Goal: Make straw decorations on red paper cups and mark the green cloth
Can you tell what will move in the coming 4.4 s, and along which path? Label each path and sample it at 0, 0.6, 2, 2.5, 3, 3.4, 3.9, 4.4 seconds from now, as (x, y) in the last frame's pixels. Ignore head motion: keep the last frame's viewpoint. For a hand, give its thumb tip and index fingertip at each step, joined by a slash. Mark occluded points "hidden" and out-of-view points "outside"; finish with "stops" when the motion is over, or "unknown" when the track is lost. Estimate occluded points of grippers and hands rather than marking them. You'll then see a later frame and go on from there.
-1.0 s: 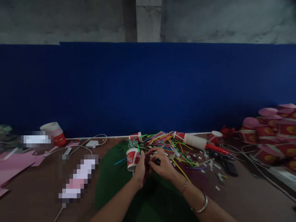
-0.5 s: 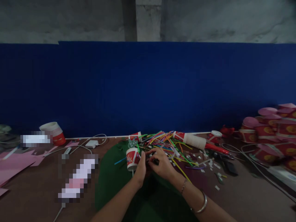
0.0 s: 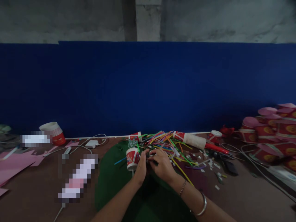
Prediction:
right hand: (151, 161)/(148, 161) (155, 154)/(154, 156) (153, 154)/(154, 158) (152, 152)/(153, 156) (153, 156)/(150, 156) (153, 155)/(151, 159) (160, 151)/(160, 156) (166, 151)/(162, 147)

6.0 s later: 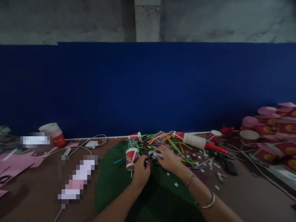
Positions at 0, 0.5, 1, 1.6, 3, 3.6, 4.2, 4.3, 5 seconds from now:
red paper cup with green straw decoration: (131, 158) (131, 158) (131, 158) (131, 158) (134, 157) (146, 159) (147, 160) stops
small green decoration piece: (148, 158) (149, 159) (149, 159) (149, 156) (123, 163) (134, 146) stops
small white glue gun: (158, 155) (158, 157) (163, 152) hidden (169, 159) stops
left hand: (149, 160)/(151, 161) (149, 160)/(151, 162) (149, 161)/(152, 160) (150, 158)/(150, 159) (124, 164)/(122, 164) (136, 146)/(134, 147) stops
right hand: (158, 158)/(154, 154) (158, 157)/(154, 154) (158, 150)/(159, 155) (153, 155)/(155, 158) (136, 151)/(139, 145) (149, 152)/(152, 141) (149, 154)/(152, 143) stops

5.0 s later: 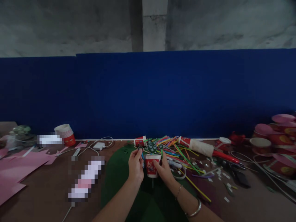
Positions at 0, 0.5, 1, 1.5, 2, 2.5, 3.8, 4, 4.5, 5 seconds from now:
red paper cup with green straw decoration: (153, 165) (153, 167) (153, 167) (153, 168) (153, 168) (153, 167) (158, 171) (156, 169) (158, 169) (159, 171)
left hand: (142, 149)/(139, 151) (143, 148)/(142, 150) (146, 150)/(145, 149) (146, 150)/(145, 149) (147, 151)/(145, 149) (146, 150)/(144, 150) (151, 153)/(150, 152) (150, 152)/(149, 150) (151, 153)/(149, 147) (151, 153)/(152, 152)
right hand: (154, 160)/(159, 147) (154, 161)/(159, 146) (154, 161)/(160, 146) (154, 162)/(159, 147) (154, 163)/(158, 147) (167, 147)/(159, 143) (159, 150)/(159, 156) (159, 150)/(157, 153) (159, 150)/(155, 146) (158, 150)/(156, 150)

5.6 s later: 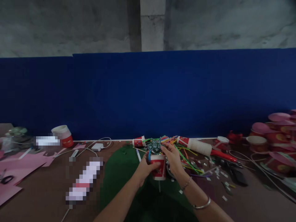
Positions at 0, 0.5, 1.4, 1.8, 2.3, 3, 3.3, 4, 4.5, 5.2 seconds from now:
red paper cup with green straw decoration: (158, 166) (157, 167) (157, 164) (156, 168) (151, 166) (154, 167) (154, 167) (155, 169) stops
left hand: (160, 163)/(153, 150) (161, 166)/(153, 149) (162, 168)/(157, 152) (150, 151)/(151, 152) (144, 149)/(146, 152) (148, 150)/(150, 153) (148, 150)/(149, 151) (148, 151)/(148, 149) (148, 150)/(146, 150) (151, 152)/(147, 145)
right hand: (161, 146)/(161, 143) (155, 150)/(156, 150) (157, 148)/(158, 149) (155, 151)/(155, 150) (157, 148)/(156, 149) (158, 148)/(157, 151) (157, 148)/(156, 151) (157, 149)/(158, 153) stops

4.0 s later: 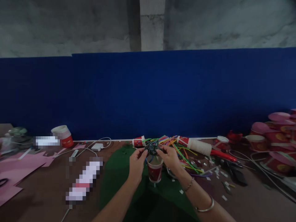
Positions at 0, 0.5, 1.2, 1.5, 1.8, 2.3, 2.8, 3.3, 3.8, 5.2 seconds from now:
red paper cup with green straw decoration: (155, 169) (156, 168) (156, 170) (157, 171) (157, 171) (157, 171) (142, 157) (129, 143) hidden (125, 144)
left hand: (148, 151)/(148, 149) (147, 150)/(146, 150) (150, 151)/(147, 145) (151, 153)/(150, 154) (150, 153)/(150, 154) (149, 152)/(149, 154) (134, 141)/(133, 139) (125, 131)/(124, 132) unknown
right hand: (157, 149)/(158, 153) (157, 148)/(159, 153) (156, 149)/(158, 153) (157, 151)/(159, 154) (156, 151)/(157, 154) (157, 149)/(156, 153) (159, 147)/(159, 137) (159, 147)/(156, 144) (158, 148)/(156, 150) (191, 145)/(188, 138)

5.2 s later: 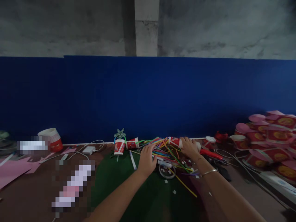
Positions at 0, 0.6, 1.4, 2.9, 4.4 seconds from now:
plain red paper cup: hidden (163, 138) (130, 162) (134, 164) (136, 160)
black-handled scissors: hidden hidden (152, 169) (146, 176) (150, 177)
left hand: (155, 156)/(157, 145) (165, 142)/(164, 132) (132, 159)/(129, 157) (137, 164)/(132, 156) (136, 164)/(134, 163)
right hand: (183, 146)/(180, 139) (182, 146)/(181, 135) (155, 163)/(153, 163) (147, 177)/(144, 177) (150, 172)/(146, 181)

